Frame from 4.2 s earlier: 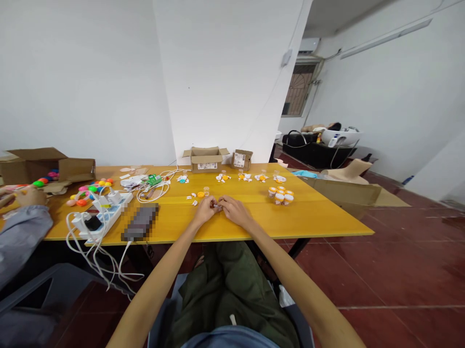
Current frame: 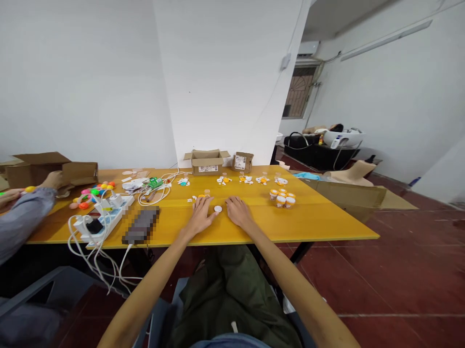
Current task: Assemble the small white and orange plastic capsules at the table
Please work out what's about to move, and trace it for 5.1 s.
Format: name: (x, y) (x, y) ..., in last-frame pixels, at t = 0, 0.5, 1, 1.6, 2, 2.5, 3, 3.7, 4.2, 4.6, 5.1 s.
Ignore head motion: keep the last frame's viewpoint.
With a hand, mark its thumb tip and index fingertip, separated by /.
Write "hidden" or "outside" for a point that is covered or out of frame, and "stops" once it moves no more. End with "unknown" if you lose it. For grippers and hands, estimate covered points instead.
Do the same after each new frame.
orange plastic capsule lid: (202, 197) (202, 197) (202, 197) (202, 197) (213, 200) (228, 204) (227, 203) hidden hidden hidden hidden
left hand: (217, 212)/(216, 199) (218, 213)/(220, 206) (218, 213)/(218, 212) stops
right hand: (228, 205)/(224, 206) (227, 207)/(220, 209) (218, 199)/(210, 199) (202, 200)/(200, 202) (207, 200)/(203, 203) (222, 205)/(218, 205) (224, 198)/(225, 206) (222, 207)/(222, 209) (219, 215)/(216, 211) stops

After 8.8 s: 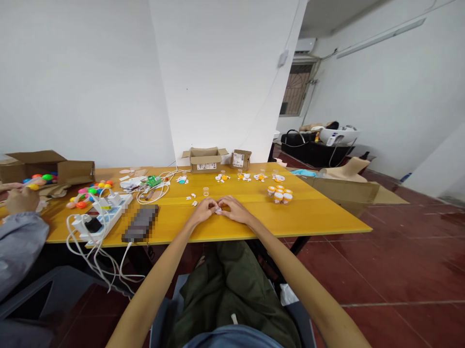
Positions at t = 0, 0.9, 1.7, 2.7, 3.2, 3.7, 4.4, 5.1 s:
right hand: (215, 213)/(216, 210) (223, 204)/(218, 200) (224, 198)/(224, 203) (222, 202)/(223, 204) (222, 202)/(224, 204) (221, 202)/(222, 205) (219, 203)/(217, 207) (218, 206)/(217, 209)

